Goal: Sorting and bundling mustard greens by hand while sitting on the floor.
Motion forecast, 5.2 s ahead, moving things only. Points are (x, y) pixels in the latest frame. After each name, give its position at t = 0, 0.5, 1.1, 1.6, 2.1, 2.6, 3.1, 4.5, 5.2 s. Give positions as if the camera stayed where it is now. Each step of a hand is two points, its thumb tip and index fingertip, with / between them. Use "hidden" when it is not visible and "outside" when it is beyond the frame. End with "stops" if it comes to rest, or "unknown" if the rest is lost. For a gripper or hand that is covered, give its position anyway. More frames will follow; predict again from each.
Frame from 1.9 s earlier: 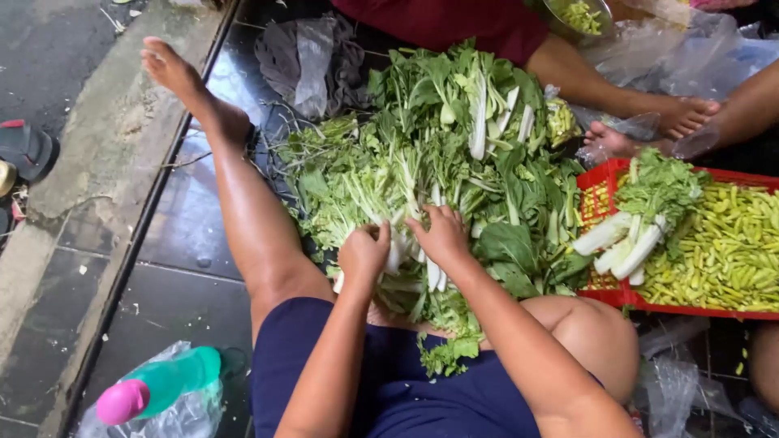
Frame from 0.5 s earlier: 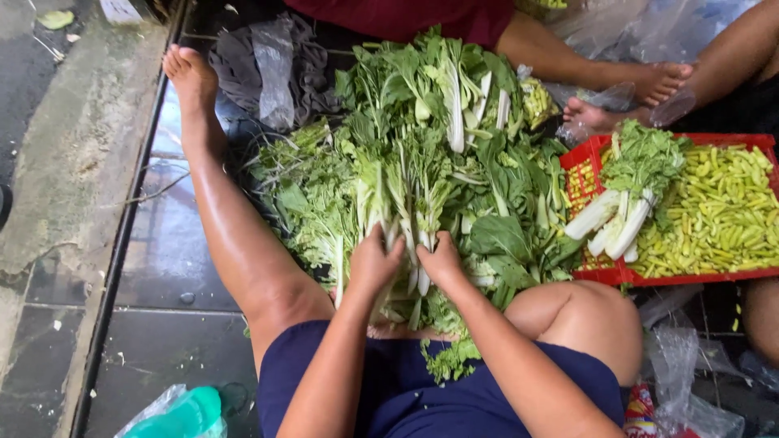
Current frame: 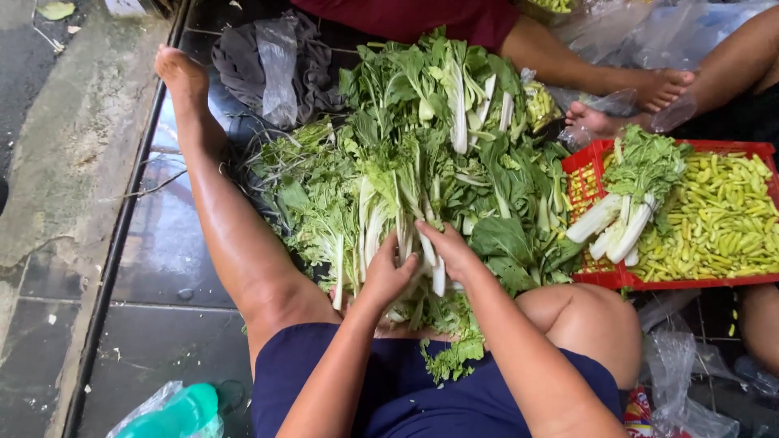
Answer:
bunch of pale mustard greens: (411, 225) (418, 218) (437, 234) (473, 238) (575, 342) (491, 337) (483, 377) (465, 370) (461, 386)
left hand: (413, 258)/(401, 237) (437, 263)/(419, 237) (452, 284)/(420, 233) (430, 333)/(430, 312) (422, 316)/(416, 307) (478, 335)/(493, 339) (489, 373)/(505, 346) (477, 396)/(477, 318) (478, 415)/(465, 323)
right hand: (410, 223)/(424, 230) (413, 220)/(446, 216) (430, 240)/(433, 246) (471, 248)/(464, 241) (568, 421)/(522, 337) (502, 381)/(520, 333) outside/(690, 433) outside (714, 420)/(708, 412)

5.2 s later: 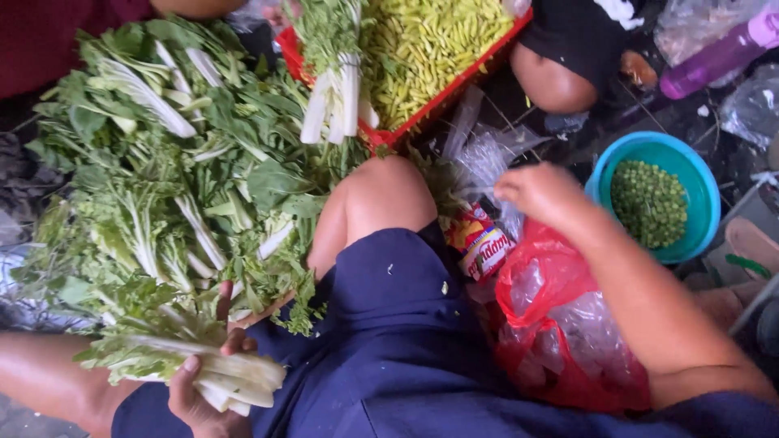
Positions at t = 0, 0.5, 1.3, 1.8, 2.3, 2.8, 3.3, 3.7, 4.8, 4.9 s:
bunch of pale mustard greens: (183, 353) (40, 425) (391, 206) (389, 223) stops
thin fiber tie strip: hidden (185, 180) hidden hidden hidden hidden (358, 264) (389, 238) (399, 254) (399, 244)
left hand: (197, 367)/(175, 295) outside/(20, 354) (407, 254)/(349, 201) (344, 259)/(338, 228) (368, 264)/(354, 247) (346, 255)/(341, 237) (346, 276)/(334, 268) (373, 250)/(382, 260) (397, 253)/(395, 249) (395, 256)/(394, 251)
right hand: (501, 196)/(501, 191) (265, 175)/(241, 165) (412, 250)/(412, 242) (400, 253)/(392, 241) (405, 249)/(402, 227) (407, 249)/(392, 229) (407, 249)/(395, 230) (403, 245)/(398, 228) (411, 293)/(413, 288) (411, 254)/(415, 245)

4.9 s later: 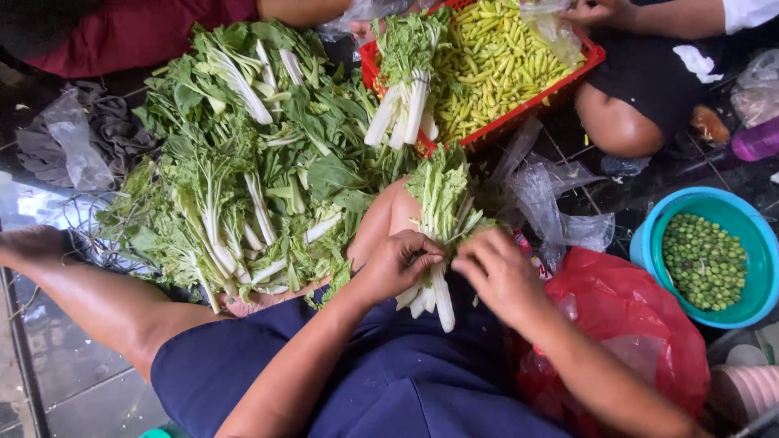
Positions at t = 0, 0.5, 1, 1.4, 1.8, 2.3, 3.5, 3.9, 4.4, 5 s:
bunch of pale mustard greens: (441, 235) (441, 237) (443, 234) (444, 235) (439, 232) (440, 238) (444, 235) (441, 235) (444, 235) (458, 241)
left hand: (442, 262)/(440, 257) (436, 267)/(432, 257) (438, 270)/(434, 267) (434, 264)/(433, 262) (412, 254)/(413, 255) (436, 259)/(431, 253) (435, 263)/(410, 207) (440, 254)/(437, 251) (445, 258)/(441, 258) (429, 272)/(433, 258)
right hand: (456, 263)/(461, 255) (437, 279)/(443, 276) (439, 262)/(450, 254) (444, 254)/(444, 250) (460, 245)/(468, 250) (426, 245)/(430, 240) (445, 253)/(446, 247) (449, 259)/(449, 255) (451, 260)/(446, 261) (467, 285)/(485, 264)

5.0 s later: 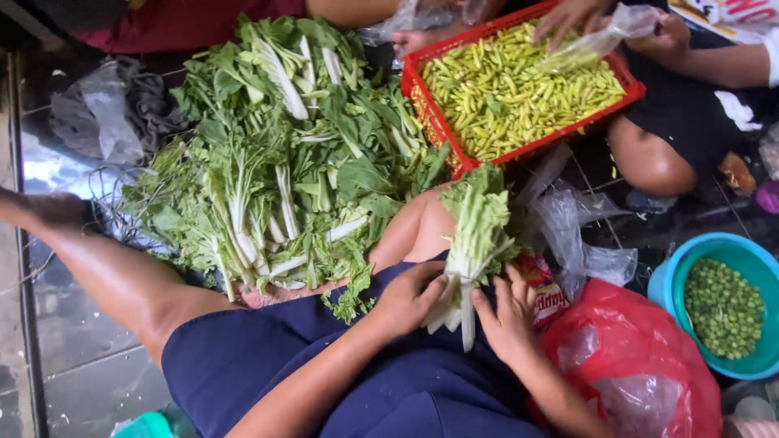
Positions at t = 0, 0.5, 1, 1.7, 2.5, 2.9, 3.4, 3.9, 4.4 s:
bunch of pale mustard greens: (470, 253) (507, 262) (506, 106) (476, 88) stops
bunch of leafy mustard greens: (237, 209) (237, 209) (237, 209) (226, 221) (227, 235) (225, 234) (187, 246) (184, 257) (171, 265)
thin fiber tie strip: (460, 277) (512, 292) hidden hidden hidden hidden hidden hidden hidden
left hand: (440, 282)/(444, 268) (474, 312)/(479, 287) (387, 235)/(387, 182) (235, 259)/(229, 271) (221, 246)/(212, 255) (214, 245)/(217, 260) (184, 244)/(225, 250) (205, 260)/(225, 262) (187, 281)/(216, 260)
right hand: (473, 298)/(492, 278) (533, 310)/(522, 299) (505, 112)/(497, 97) (256, 236)/(277, 217) (249, 253)/(261, 225) (231, 269)/(242, 241) (204, 261)/(208, 248) (207, 259)/(214, 253) (237, 247)/(243, 238)

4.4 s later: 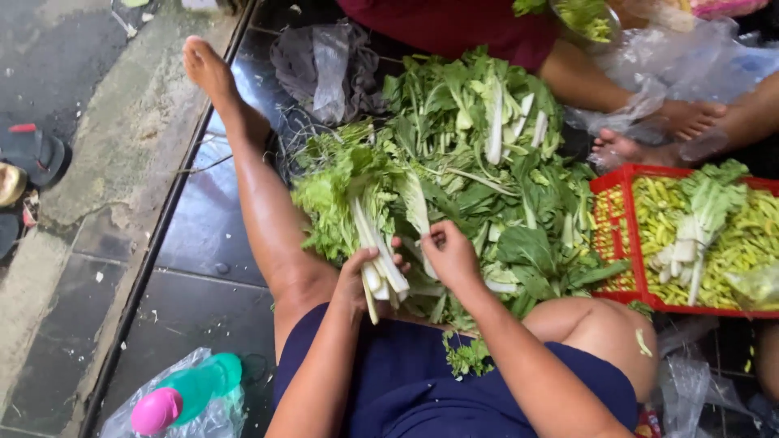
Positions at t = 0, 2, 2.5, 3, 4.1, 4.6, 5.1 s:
bunch of leafy mustard greens: (362, 225) hidden (524, 283) (640, 362) (645, 373) (659, 373) (646, 355)
thin fiber tie strip: hidden outside (771, 346) (660, 422) (617, 357) (647, 369) (641, 366)
right hand: (422, 243)/(428, 237) outside outside (647, 425)/(655, 422) (645, 405)/(639, 370) (651, 395)/(644, 373) (638, 373)/(639, 363)

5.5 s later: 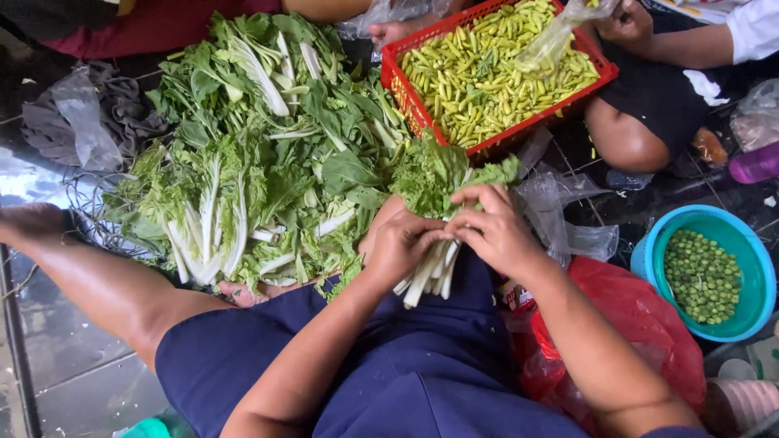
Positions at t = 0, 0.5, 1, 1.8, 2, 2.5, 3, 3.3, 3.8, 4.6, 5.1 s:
left hand: (444, 235)/(441, 228) (444, 226)/(442, 228) (446, 237)/(449, 231) (445, 229)/(443, 228) (442, 231)/(442, 228) (465, 248)/(449, 247) (435, 233)/(434, 233) (432, 235)/(429, 233) (448, 244)/(444, 237) (435, 241)/(433, 231) (437, 239)/(440, 224)
right hand: (449, 231)/(453, 227) (455, 226)/(460, 222) (453, 244)/(455, 229) (453, 237)/(452, 232) (454, 237)/(454, 231) (460, 235)/(448, 234) (470, 227)/(474, 226) (474, 231)/(479, 230) (450, 232)/(454, 231) (449, 236)/(448, 236) (438, 238)/(445, 232)

